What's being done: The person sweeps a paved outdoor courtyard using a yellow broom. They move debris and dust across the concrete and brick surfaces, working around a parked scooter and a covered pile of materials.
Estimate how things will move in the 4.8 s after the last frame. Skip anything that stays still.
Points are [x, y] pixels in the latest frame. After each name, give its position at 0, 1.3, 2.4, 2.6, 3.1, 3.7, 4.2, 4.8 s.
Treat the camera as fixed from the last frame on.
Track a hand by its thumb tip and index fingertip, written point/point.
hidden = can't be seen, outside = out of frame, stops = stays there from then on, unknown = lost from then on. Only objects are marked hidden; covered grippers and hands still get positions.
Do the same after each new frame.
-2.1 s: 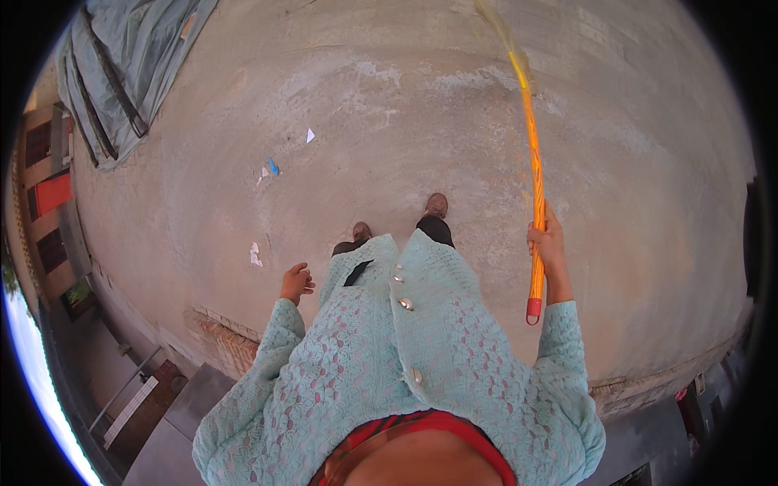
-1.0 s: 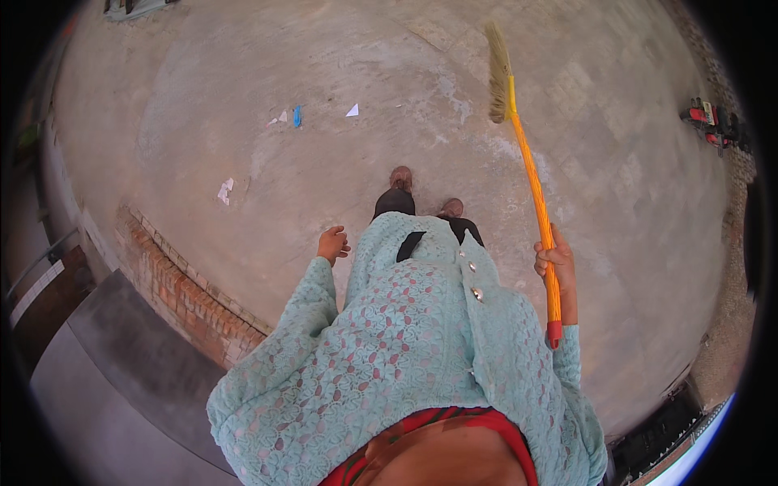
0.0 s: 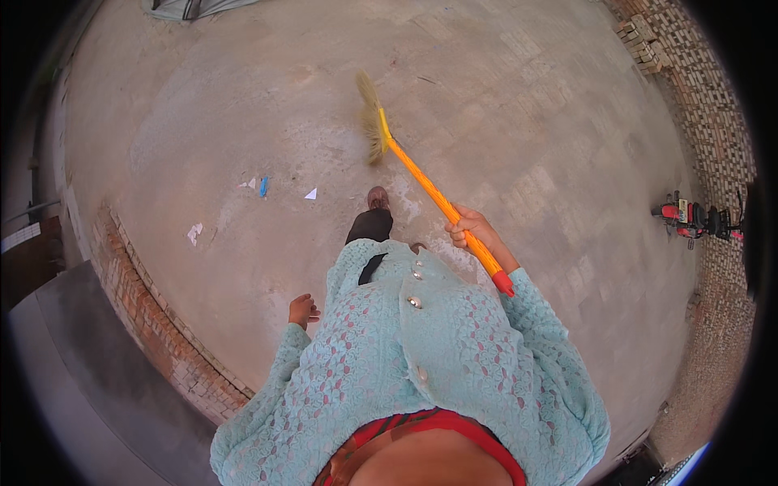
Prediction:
yellow broom with orange handle: [416, 173] [487, 120] [456, 100] [494, 99] [572, 138] [455, 58] [543, 28] [515, 23]
right hand: [457, 228]/[445, 206] [533, 195]/[522, 173] [499, 154]/[487, 138] [529, 175]/[526, 153] [566, 160]/[566, 156] [496, 89]/[481, 79] [578, 72]/[570, 61] [531, 35]/[530, 35]

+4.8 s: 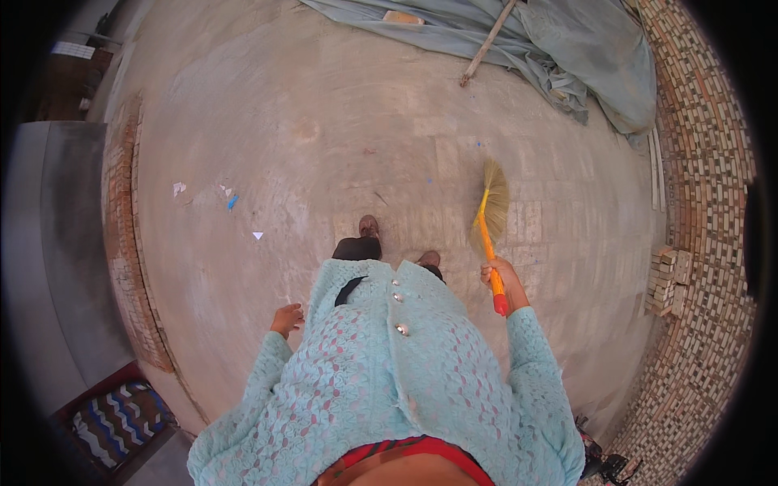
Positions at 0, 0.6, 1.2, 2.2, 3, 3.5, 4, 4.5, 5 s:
yellow broom with orange handle: [486, 237] [434, 93] [415, 76] [369, 136] [401, 139] [329, 80] [388, 88] [316, 91] [333, 185]
left hand: [299, 311]/[299, 304] [329, 250]/[329, 246] [396, 275]/[391, 276] [477, 267]/[474, 269] [456, 244]/[451, 247] [462, 255]/[457, 258] [461, 251]/[455, 254] [485, 244]/[481, 247] [446, 241]/[442, 244]
right hand: [487, 262]/[489, 259] [478, 147]/[470, 128] [435, 79]/[433, 79] [385, 96]/[382, 107] [429, 84]/[417, 99] [368, 63]/[353, 63] [419, 54]/[405, 61] [356, 81]/[337, 78] [361, 119]/[347, 141]

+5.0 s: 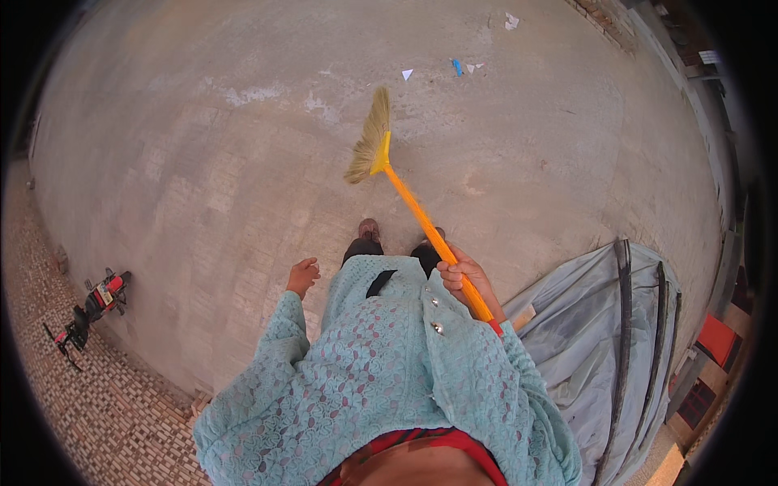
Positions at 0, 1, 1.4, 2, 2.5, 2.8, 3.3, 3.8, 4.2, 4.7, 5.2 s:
yellow broom with orange handle: [413, 207] [505, 153] [406, 161] [520, 153] [474, 98] [356, 100] [250, 137] [379, 98] [380, 64] [276, 82] [451, 57]
white triangular paper scrap: [406, 74] [406, 74] [406, 74] [406, 74] [406, 74] [406, 74] [406, 74] [421, 48] outside hidden hidden
left hand: [316, 269]/[315, 262] [327, 279]/[325, 273] [315, 287]/[313, 281] [385, 193]/[385, 185] [494, 178]/[484, 171] [396, 158]/[391, 152] [295, 157]/[294, 159] [380, 154]/[377, 153] [348, 138]/[358, 125] [292, 135]/[290, 130] [422, 105]/[426, 100]
right hand: [455, 268]/[445, 241] [517, 209]/[515, 197] [440, 172]/[439, 172] [513, 165]/[515, 164] [461, 145]/[461, 124] [420, 123]/[412, 109] [528, 190]/[529, 186] [531, 173]/[534, 169] [540, 170]/[543, 167] [537, 176]/[537, 172] [540, 219]/[540, 219]

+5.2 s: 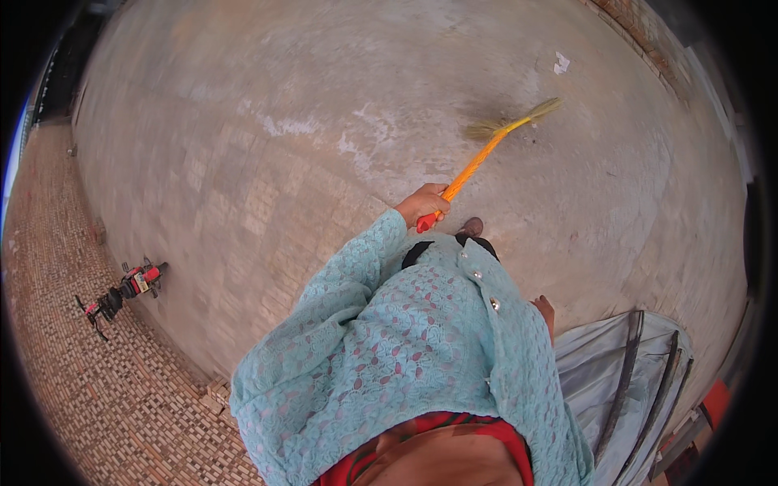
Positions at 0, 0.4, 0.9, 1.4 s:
yellow broom with orange handle: [479, 159] [420, 146] [461, 183] [430, 151]
left hand: [444, 211]/[451, 199] [382, 229]/[390, 203] [427, 234]/[432, 224] [392, 236]/[398, 204]
right hand: [537, 299]/[541, 295] [531, 282]/[534, 275] [532, 293]/[533, 288] [528, 280]/[530, 273]

